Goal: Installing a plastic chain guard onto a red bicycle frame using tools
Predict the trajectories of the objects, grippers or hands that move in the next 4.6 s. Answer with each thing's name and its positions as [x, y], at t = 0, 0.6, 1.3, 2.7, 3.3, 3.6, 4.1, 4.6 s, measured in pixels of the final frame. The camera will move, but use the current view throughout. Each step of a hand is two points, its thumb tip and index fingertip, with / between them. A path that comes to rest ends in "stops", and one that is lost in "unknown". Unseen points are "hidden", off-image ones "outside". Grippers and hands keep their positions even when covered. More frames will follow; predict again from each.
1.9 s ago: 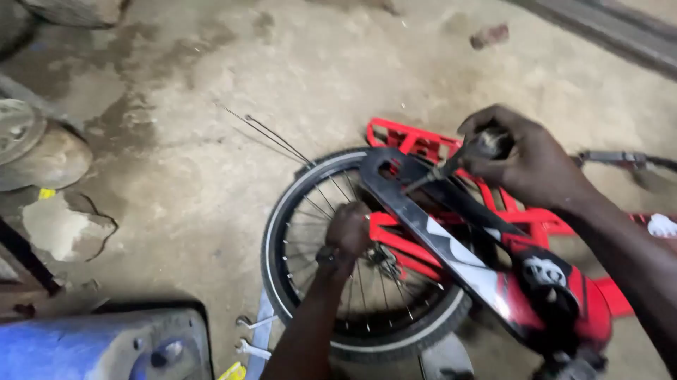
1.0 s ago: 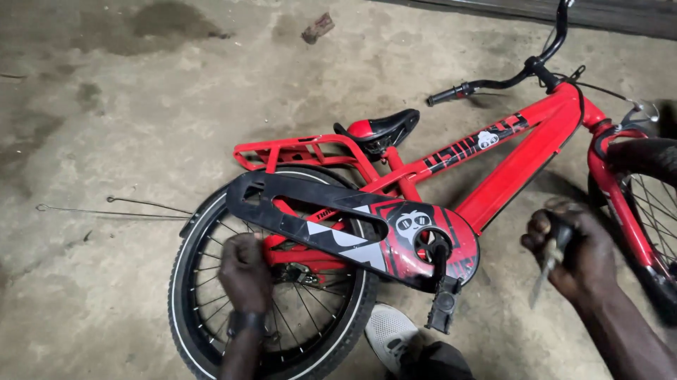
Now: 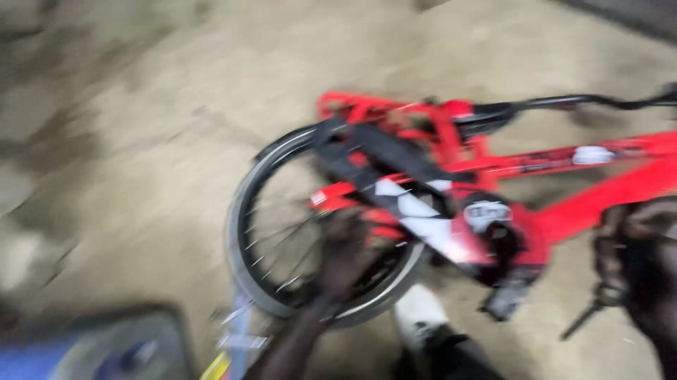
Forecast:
black and red plastic chain guard: [428, 206] [433, 206] [432, 241] [431, 214] [434, 211] [438, 212] [437, 207] [413, 199]
black-handled screwdriver: [608, 296] [587, 337] [597, 325] [508, 334] [497, 337] [514, 339] outside hidden
left hand: [356, 231]/[361, 216] [393, 210]/[388, 209] [394, 251]/[398, 262] [426, 247]/[423, 245] [429, 243]/[428, 242] [434, 247]/[431, 239] [437, 252]/[430, 237] [459, 236]/[443, 239]
right hand: [665, 240]/[666, 226] [575, 272]/[564, 276] [597, 263]/[585, 287] [503, 308]/[506, 305] [503, 309]/[501, 299] [517, 311]/[511, 298] [534, 343]/[523, 343] outside

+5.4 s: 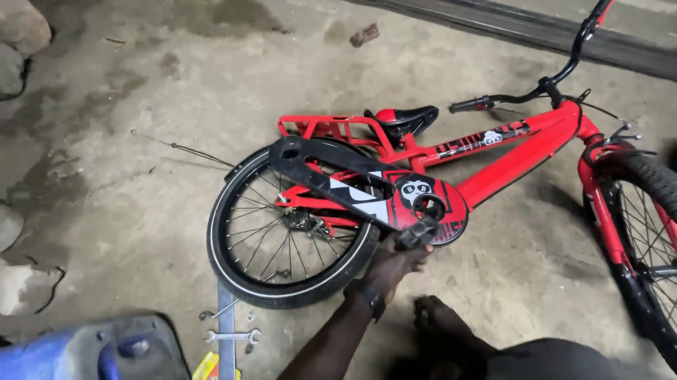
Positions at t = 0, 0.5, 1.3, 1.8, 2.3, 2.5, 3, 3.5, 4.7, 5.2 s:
black-handled screwdriver: hidden [473, 291] [440, 284] [425, 302] [426, 295] [429, 295] [429, 291] [417, 290] stops
black bicycle pedal with crank: [418, 232] [378, 196] stops
left hand: [423, 253]/[418, 240] [390, 219]/[384, 225] [386, 225]/[398, 234] [388, 221]/[397, 230] [394, 222]/[406, 233] [393, 218]/[408, 232] [392, 217]/[409, 231] [388, 218]/[404, 234] stops
right hand: [424, 319]/[421, 318] [455, 272]/[455, 264] [459, 280]/[458, 278] [438, 307]/[426, 298] [421, 314]/[426, 303] [421, 312]/[431, 300] [421, 306]/[431, 295] [426, 300]/[410, 291] [419, 290]/[402, 284] [416, 289]/[403, 292]

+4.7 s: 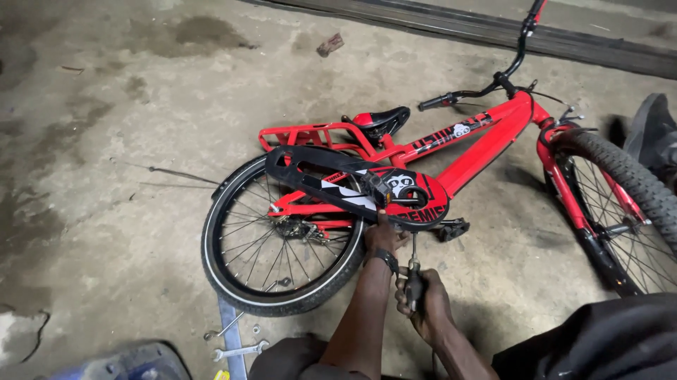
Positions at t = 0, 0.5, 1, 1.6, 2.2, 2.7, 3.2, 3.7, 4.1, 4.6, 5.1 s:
black and red plastic chain guard: [358, 189] [361, 186] [363, 184] stops
black-handled screwdriver: [414, 272] [413, 273] [413, 279] [399, 294] [405, 291] [407, 283] [407, 281] [411, 285] [415, 279] [406, 304] [403, 286]
left hand: [381, 210]/[395, 220] [383, 212]/[395, 221] [386, 208]/[398, 217] [389, 200]/[398, 217] [416, 222]/[409, 209] [416, 217]/[398, 202] [415, 218]/[399, 201] [415, 219]/[398, 202] [414, 220]/[400, 204] [413, 223]/[398, 202] [411, 223]/[400, 209]
right hand: [419, 270]/[402, 268] [416, 271]/[404, 275] [411, 273]/[414, 275] [414, 277]/[418, 270] [412, 276]/[419, 269] [411, 277]/[417, 271] [417, 277]/[428, 266] [419, 268]/[421, 273] [419, 279]/[428, 274] [422, 276]/[424, 285] [426, 227]/[417, 231]

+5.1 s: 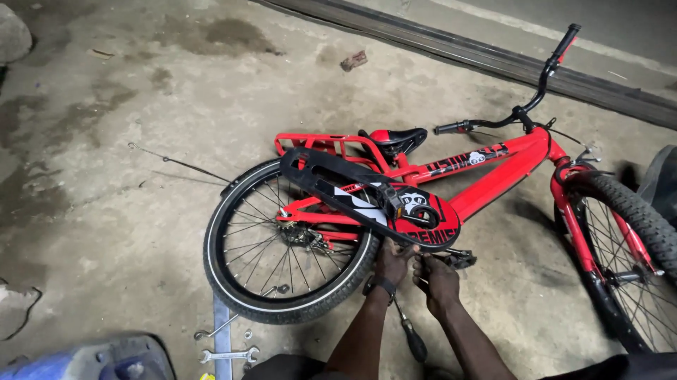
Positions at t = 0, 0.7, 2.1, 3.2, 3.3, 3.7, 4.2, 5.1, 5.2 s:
right hand: [429, 256]/[419, 259] [427, 260]/[423, 257] [422, 256]/[418, 252] [421, 253]/[413, 253] [423, 256]/[415, 255] [425, 260]/[421, 258] [426, 261]/[419, 259] [435, 271]/[433, 262] [439, 268]/[438, 261]

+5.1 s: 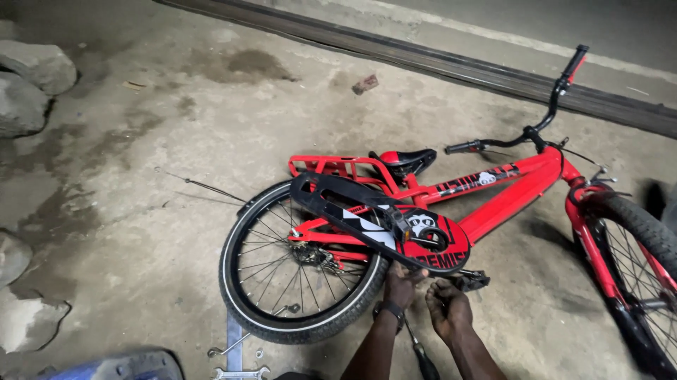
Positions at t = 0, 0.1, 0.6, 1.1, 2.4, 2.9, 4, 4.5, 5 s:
black and red plastic chain guard: [381, 225] [380, 226] [369, 231] [376, 229] [384, 244] [377, 244] stops
left hand: [424, 275]/[410, 253] [422, 275]/[412, 257] [410, 268]/[402, 268] [360, 244]/[360, 246] [350, 252]/[355, 261] [338, 249]/[352, 263] [290, 245]/[284, 256] [283, 239]/[285, 249] [283, 239]/[286, 247]
right hand: [444, 292]/[442, 282] [448, 289]/[447, 282] [447, 259]/[440, 278] [452, 260]/[448, 279] [471, 256]/[466, 271] [447, 208]/[442, 205] [303, 230]/[298, 217] [302, 228]/[298, 214] [299, 206]/[293, 207]

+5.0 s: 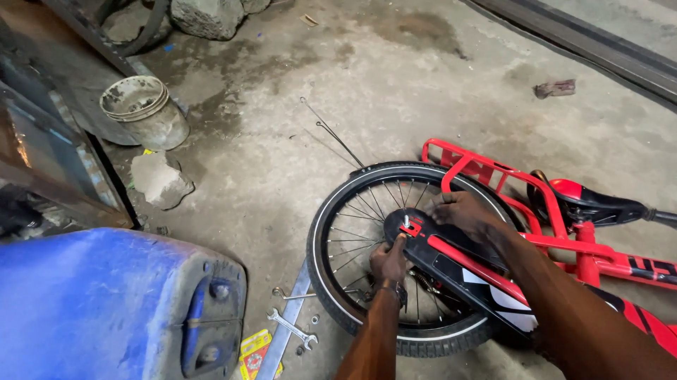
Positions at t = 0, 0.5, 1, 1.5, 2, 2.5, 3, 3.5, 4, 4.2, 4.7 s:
black and red plastic chain guard: [510, 290] [506, 286] [519, 282] [504, 295] [519, 310] [525, 308] [524, 306] [526, 306] [522, 306] [521, 303] [518, 302]
left hand: [403, 235]/[401, 244] [403, 234]/[403, 243] [399, 233]/[396, 242] [396, 243]/[401, 254] [418, 270]/[418, 271] [417, 275]/[416, 276] [416, 276]/[414, 274] [416, 275]/[416, 273] [434, 281]/[430, 279] [459, 295]/[460, 294] [456, 292]/[457, 297]
right hand: [436, 209]/[429, 209] [428, 216]/[427, 213] [424, 227]/[423, 226] outside outside outside outside outside outside outside outside

